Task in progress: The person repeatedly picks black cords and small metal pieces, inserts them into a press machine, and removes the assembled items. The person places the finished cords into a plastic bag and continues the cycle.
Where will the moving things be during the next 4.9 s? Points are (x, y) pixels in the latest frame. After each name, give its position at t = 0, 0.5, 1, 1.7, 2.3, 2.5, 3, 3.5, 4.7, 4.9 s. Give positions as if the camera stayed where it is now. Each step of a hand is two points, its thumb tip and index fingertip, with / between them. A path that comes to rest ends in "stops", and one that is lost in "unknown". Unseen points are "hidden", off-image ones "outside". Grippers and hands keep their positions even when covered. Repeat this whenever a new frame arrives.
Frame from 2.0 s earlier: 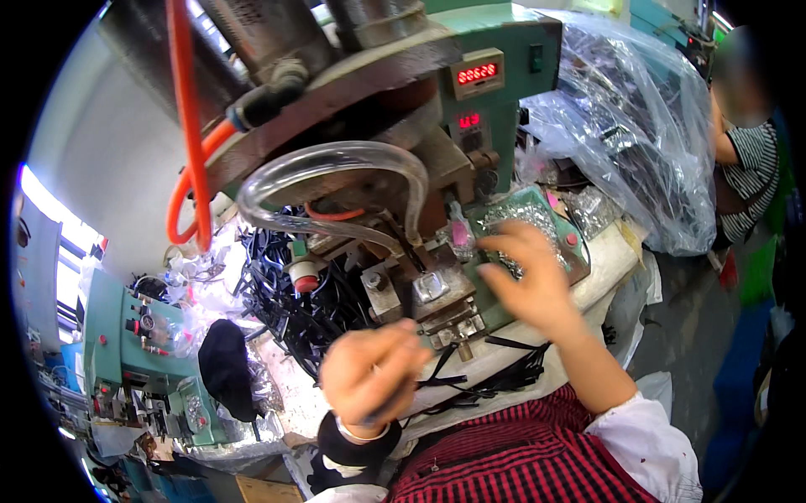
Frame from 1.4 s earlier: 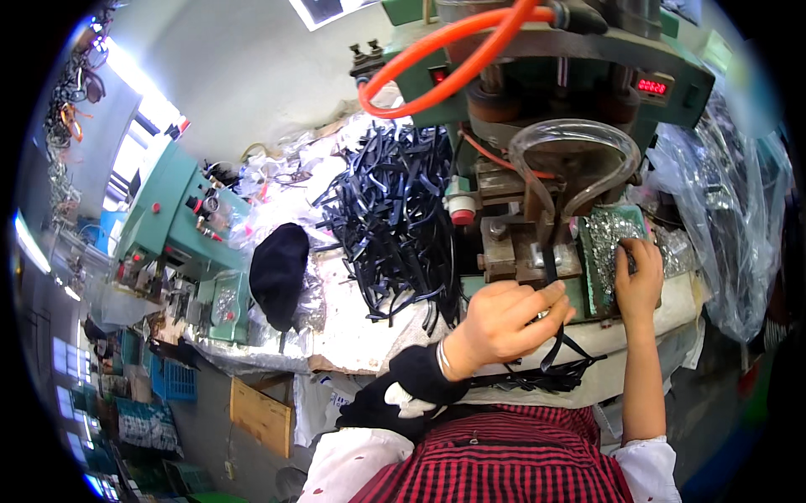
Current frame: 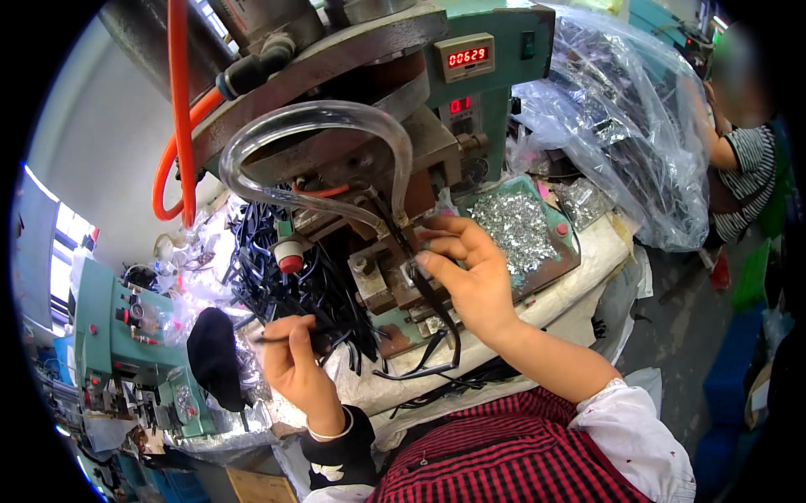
black plastic strip with curved end: (292, 334) (428, 328) (439, 317) (442, 317) (442, 317) (417, 317) hidden hidden hidden hidden
black plastic strip with curved end: hidden hidden hidden hidden (298, 326) (337, 371) (442, 313) (465, 315) hidden hidden
black plastic strip with curved end: hidden hidden hidden hidden hidden hidden hidden hidden (289, 346) (408, 339)
left hand: (298, 327)/(303, 321) (449, 320)/(446, 309) (457, 318)/(457, 309) (292, 348)/(286, 352) (315, 319)/(312, 315) (351, 352)/(337, 348) (454, 321)/(451, 318) (267, 368)/(261, 358) (316, 335)/(312, 330) (413, 342)/(417, 341)
right hand: (422, 258)/(428, 224) (513, 245)/(519, 229) (496, 245)/(494, 234) (528, 228)/(527, 219) (427, 257)/(430, 230) (420, 263)/(424, 227) (513, 240)/(517, 229) (524, 219)/(526, 214) (418, 263)/(424, 217) (428, 286)/(427, 234)

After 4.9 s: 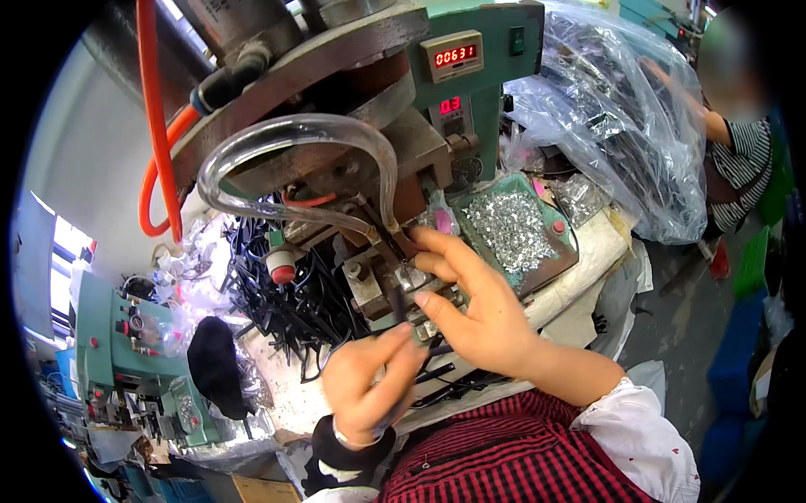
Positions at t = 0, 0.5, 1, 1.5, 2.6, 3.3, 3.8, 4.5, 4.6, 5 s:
black plastic strip with curved end: (403, 346) (431, 322) (440, 324) (440, 324) hidden hidden hidden hidden hidden hidden
black plastic strip with curved end: hidden hidden hidden hidden (405, 339) (436, 325) (436, 325) (436, 325) (442, 324) hidden
black plastic strip with curved end: hidden hidden hidden hidden hidden hidden hidden (289, 347) (287, 366) (436, 322)
left hand: (409, 349)/(412, 348) (445, 317)/(444, 319) outside (296, 343)/(297, 332) (422, 328)/(417, 327) (401, 355)/(407, 344) (336, 362)/(335, 355) (311, 333)/(310, 328) (306, 346)/(300, 339) (445, 324)/(447, 320)
right hand: (422, 291)/(419, 239) (506, 238)/(509, 232) (501, 237)/(509, 224) (531, 219)/(527, 216) (500, 247)/(503, 229) (501, 225)/(496, 213) (500, 210)/(498, 200) (418, 262)/(426, 235) (410, 263)/(419, 230) (486, 237)/(486, 222)

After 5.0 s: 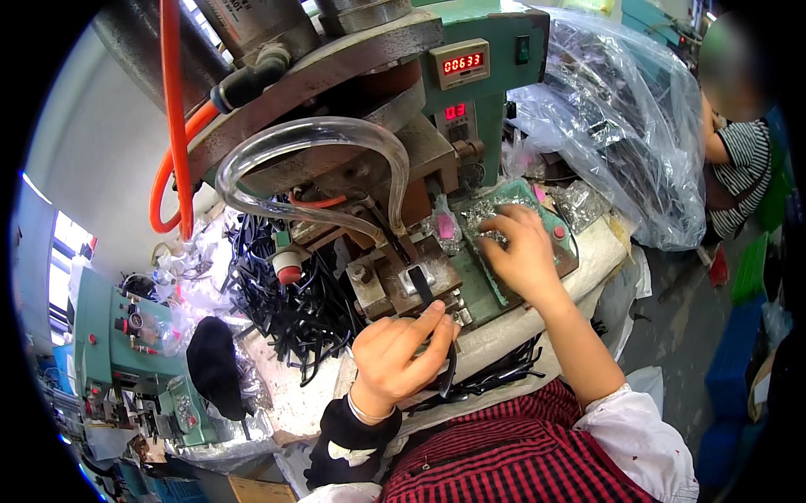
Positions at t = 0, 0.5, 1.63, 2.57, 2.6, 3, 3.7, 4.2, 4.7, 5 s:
black plastic strip with curved end: (438, 324) (431, 324) (485, 343) stops
black plastic strip with curved end: hidden hidden hidden hidden hidden hidden hidden (277, 367) (442, 326) (444, 324)
left hand: (448, 325)/(451, 321) (437, 335)/(439, 326) (302, 365)/(299, 363) (433, 297)/(457, 310) (434, 297)/(458, 310) (293, 356)/(291, 354) (304, 376)/(299, 376) (286, 364)/(285, 358) (436, 296)/(459, 317) (436, 294)/(457, 315)
right hand: (490, 241)/(490, 227) (475, 234)/(477, 223) (426, 261)/(427, 244) (497, 244)/(500, 238) (492, 249)/(495, 241) (554, 226)/(552, 216) (479, 258)/(471, 244) (414, 266)/(420, 232) (509, 245)/(514, 239) (490, 255)/(493, 247)

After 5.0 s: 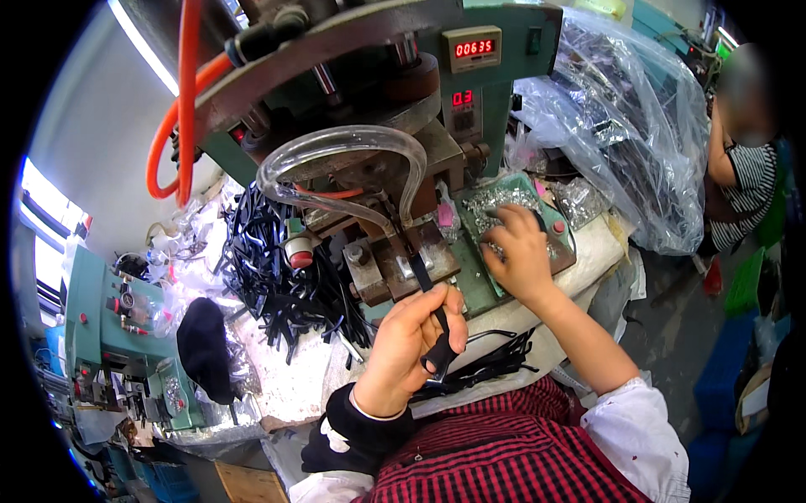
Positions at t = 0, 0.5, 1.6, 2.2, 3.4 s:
black plastic strip with curved end: (440, 314) (460, 315) hidden hidden hidden
black plastic strip with curved end: hidden hidden (321, 355) (436, 313) (444, 316)
left hand: (434, 283)/(455, 305) (313, 340)/(308, 339) (331, 354)/(317, 338) (444, 312)/(448, 314) (316, 328)/(293, 285)
right hand: (488, 246)/(492, 239) (503, 218)/(502, 208) (413, 250)/(423, 209) (498, 267)/(498, 259) (489, 231)/(489, 219)

